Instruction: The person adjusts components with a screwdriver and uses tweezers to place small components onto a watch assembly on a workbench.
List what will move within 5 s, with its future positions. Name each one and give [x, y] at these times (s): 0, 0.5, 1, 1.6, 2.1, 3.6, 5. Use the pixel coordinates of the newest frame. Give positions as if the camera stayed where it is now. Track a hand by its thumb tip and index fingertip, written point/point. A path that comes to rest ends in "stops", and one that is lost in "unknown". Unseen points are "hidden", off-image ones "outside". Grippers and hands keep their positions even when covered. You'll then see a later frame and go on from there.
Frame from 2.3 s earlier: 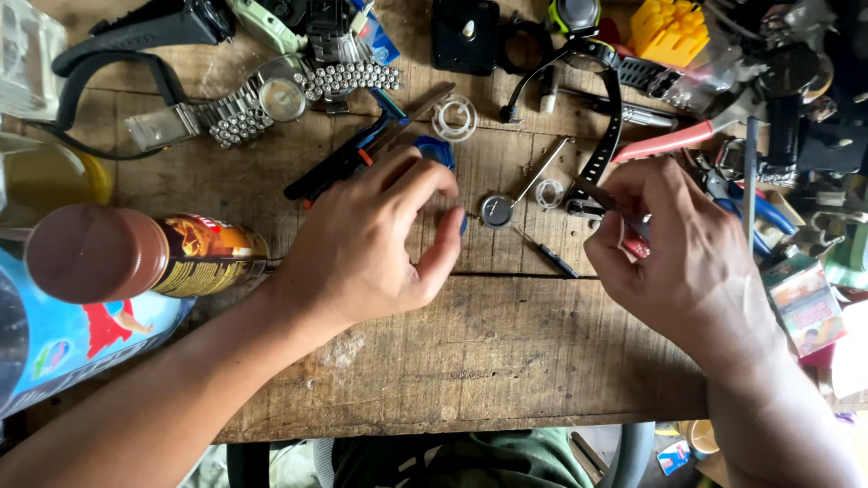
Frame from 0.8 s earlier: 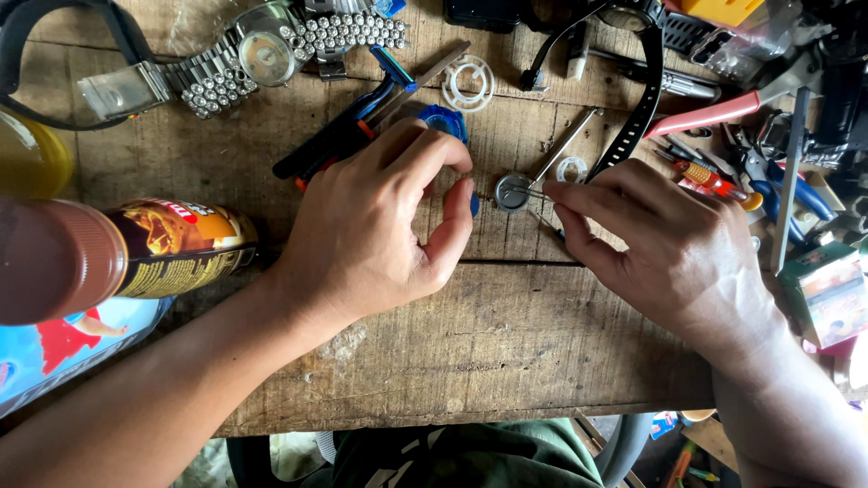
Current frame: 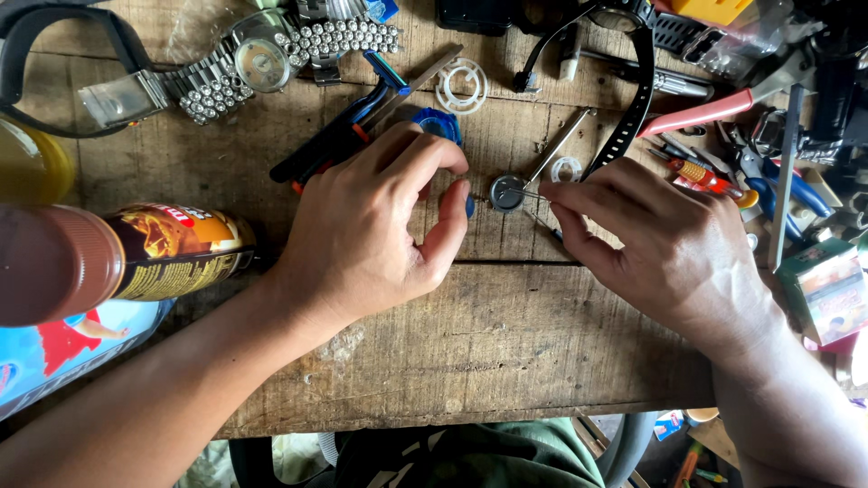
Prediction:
metal tweezers: [534, 194] [534, 192] [535, 190] [539, 188] [540, 200] [539, 211] [556, 199]
left hand: [459, 186]/[455, 182] [461, 185]/[456, 181] [461, 185]/[452, 184] [466, 188]/[471, 173] [498, 214]/[500, 175] [500, 216]/[509, 194] [449, 182]/[433, 184]
right hand: [558, 195]/[544, 190] [557, 193]/[545, 185] [559, 189]/[549, 187] [567, 185]/[552, 187] [567, 205]/[552, 193] [572, 210]/[562, 202] [523, 202]/[507, 194]

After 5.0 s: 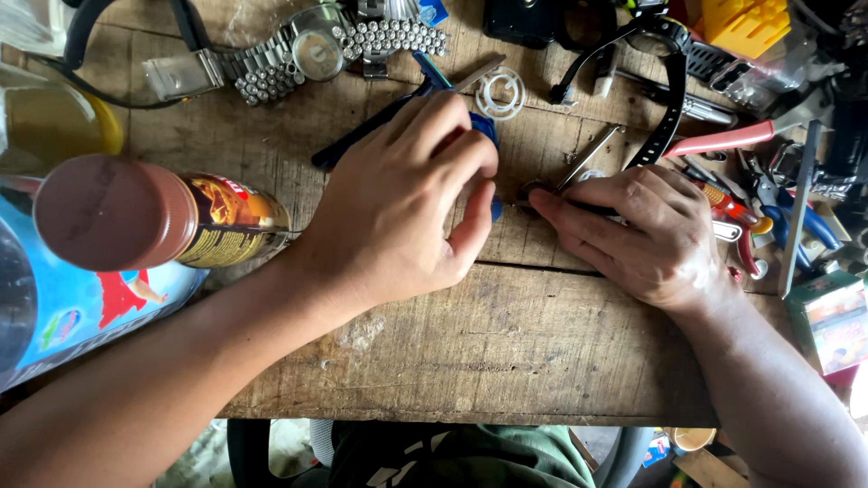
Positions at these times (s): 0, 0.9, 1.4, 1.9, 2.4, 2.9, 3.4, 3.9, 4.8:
metal tweezers: [586, 207] [577, 212] [577, 212] [579, 209] [527, 207] [512, 210] [513, 208] [508, 206] [506, 206]
left hand: [487, 182]/[472, 181] [484, 220]/[477, 190] stops
right hand: [552, 208]/[538, 198] [539, 205]/[532, 205] [539, 201]/[532, 204] [540, 202]/[531, 202] [556, 216]/[541, 199] [546, 217]/[526, 207] stops

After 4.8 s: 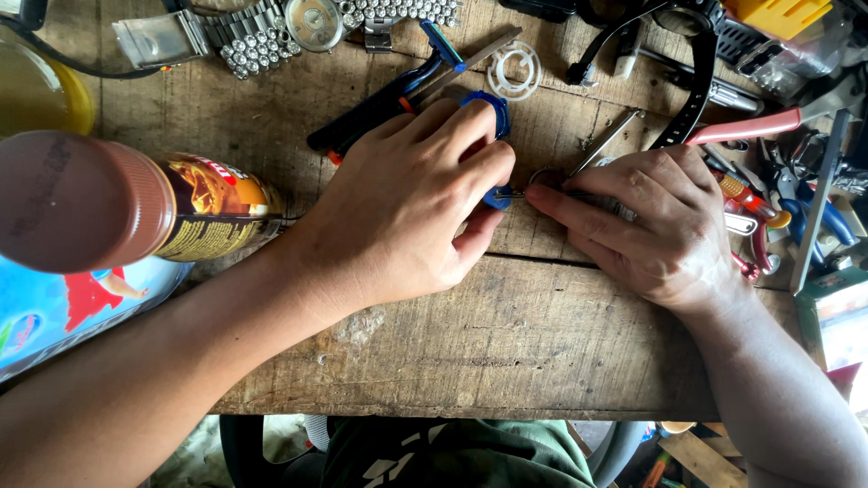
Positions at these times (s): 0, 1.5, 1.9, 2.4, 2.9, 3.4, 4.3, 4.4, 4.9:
metal tweezers: [521, 194] [562, 195] [563, 195] [580, 176] [573, 190] [553, 202] [544, 202] stops
left hand: [496, 211]/[487, 178] [493, 209]/[487, 179] [497, 209]/[486, 184] [500, 205]/[489, 180] [502, 208]/[490, 180] [501, 210]/[490, 176] [498, 197]/[490, 175] stops
right hand: [563, 204]/[537, 191] [559, 210]/[536, 199] [548, 204]/[525, 197] [645, 167]/[601, 158] [576, 204]/[559, 196] [557, 209]/[536, 204] [541, 210]/[532, 208] [545, 212]/[530, 209] [535, 209]/[530, 213]

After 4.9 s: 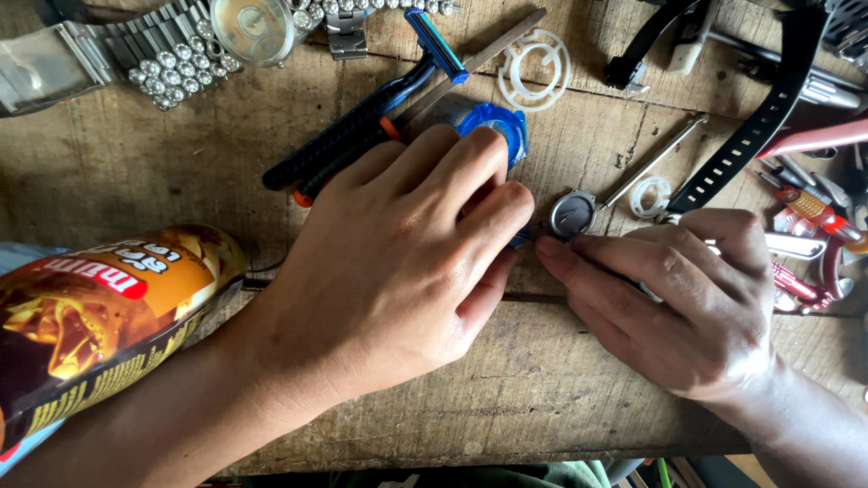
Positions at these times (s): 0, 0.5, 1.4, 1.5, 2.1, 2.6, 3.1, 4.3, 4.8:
metal tweezers: [567, 244] [569, 255] [614, 210] [609, 215] [601, 218] [602, 219] [607, 220] [638, 208] [642, 210]
round steel watch case back: [572, 214] [572, 214] [572, 214] [572, 214] [572, 214] [572, 214] [572, 214] [593, 214] [603, 218]
left hand: [507, 237]/[497, 216] [499, 242]/[496, 216] [515, 243]/[504, 213] [519, 246]/[507, 207] [524, 252]/[511, 216] [524, 250]/[514, 214] [536, 249]/[525, 211] [570, 273]/[597, 222] [591, 285]/[611, 216]
right hand: [557, 244]/[551, 253] [569, 257]/[543, 245] [643, 209]/[645, 214] [637, 215]/[640, 217] [637, 219]/[617, 224] [645, 217]/[619, 220] [638, 227]/[625, 225] [680, 207]/[662, 204] [678, 217]/[667, 216]

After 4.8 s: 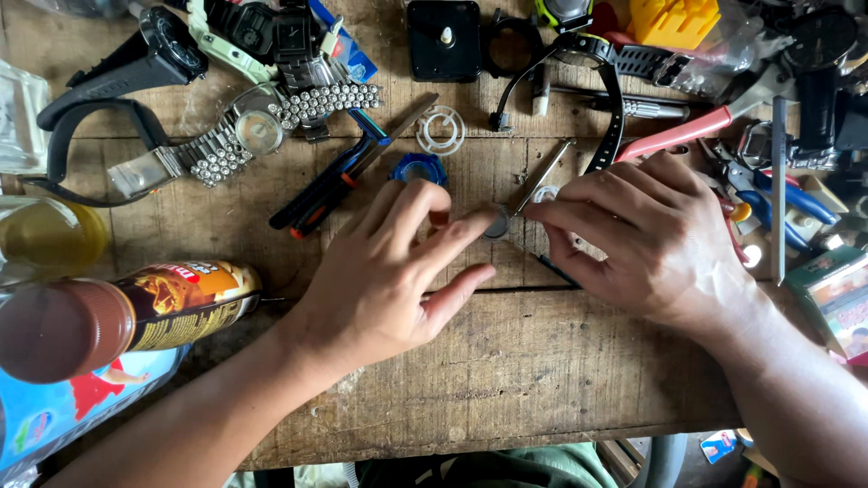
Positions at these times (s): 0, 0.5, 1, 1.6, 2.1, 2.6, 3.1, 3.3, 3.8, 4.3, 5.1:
metal tweezers: [519, 211] [514, 214] [512, 215] [520, 210] [526, 199] [526, 207] [528, 205] [522, 214] [525, 240] [520, 278] [521, 287]
left hand: [496, 269]/[488, 215] [487, 266]/[476, 226] [486, 266]/[479, 225] [493, 276]/[491, 220] [470, 238]/[466, 203] [481, 250]/[475, 204] [467, 216]/[461, 202] [461, 209]/[456, 205] [491, 282]/[497, 264] [488, 304]/[502, 285] [492, 310]/[509, 292]
right hand: [545, 212]/[535, 212] [539, 218]/[530, 215] [540, 218]/[530, 217] [547, 210]/[538, 209] [553, 204]/[542, 194] [549, 205]/[542, 199] [552, 204]/[544, 194] [544, 212]/[539, 202] [558, 242]/[557, 230] [572, 254]/[543, 256] [565, 262]/[536, 268]

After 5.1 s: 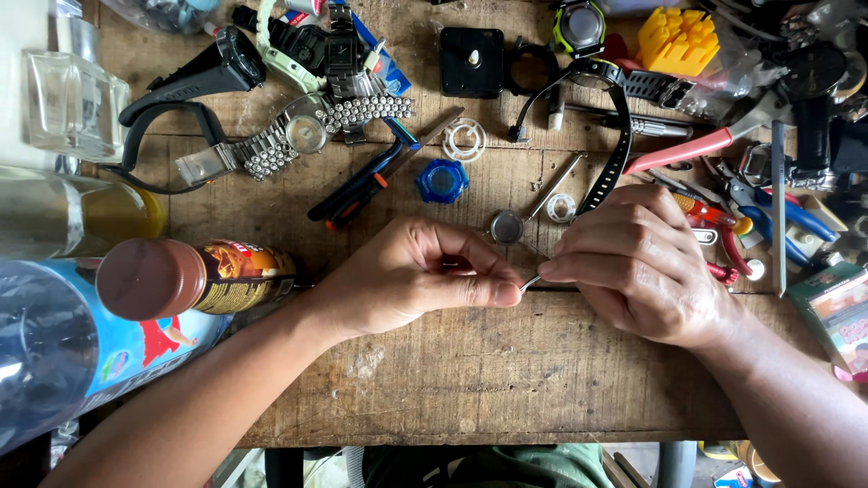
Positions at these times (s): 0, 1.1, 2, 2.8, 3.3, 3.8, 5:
metal tweezers: [533, 281] [533, 271] [529, 264] [530, 225] [548, 227] [529, 240] [519, 243]
left hand: [506, 301]/[521, 286] [516, 290]/[522, 281] [514, 275]/[516, 263] [469, 219]/[474, 211] [432, 225]/[433, 222] [476, 268]/[453, 230] [461, 265]/[452, 224]
right hand: [574, 259]/[547, 263] [563, 250]/[552, 255] [556, 267]/[553, 249] [557, 232]/[548, 222] [534, 246]/[515, 229] [511, 254]/[502, 243] [494, 254]/[485, 246]

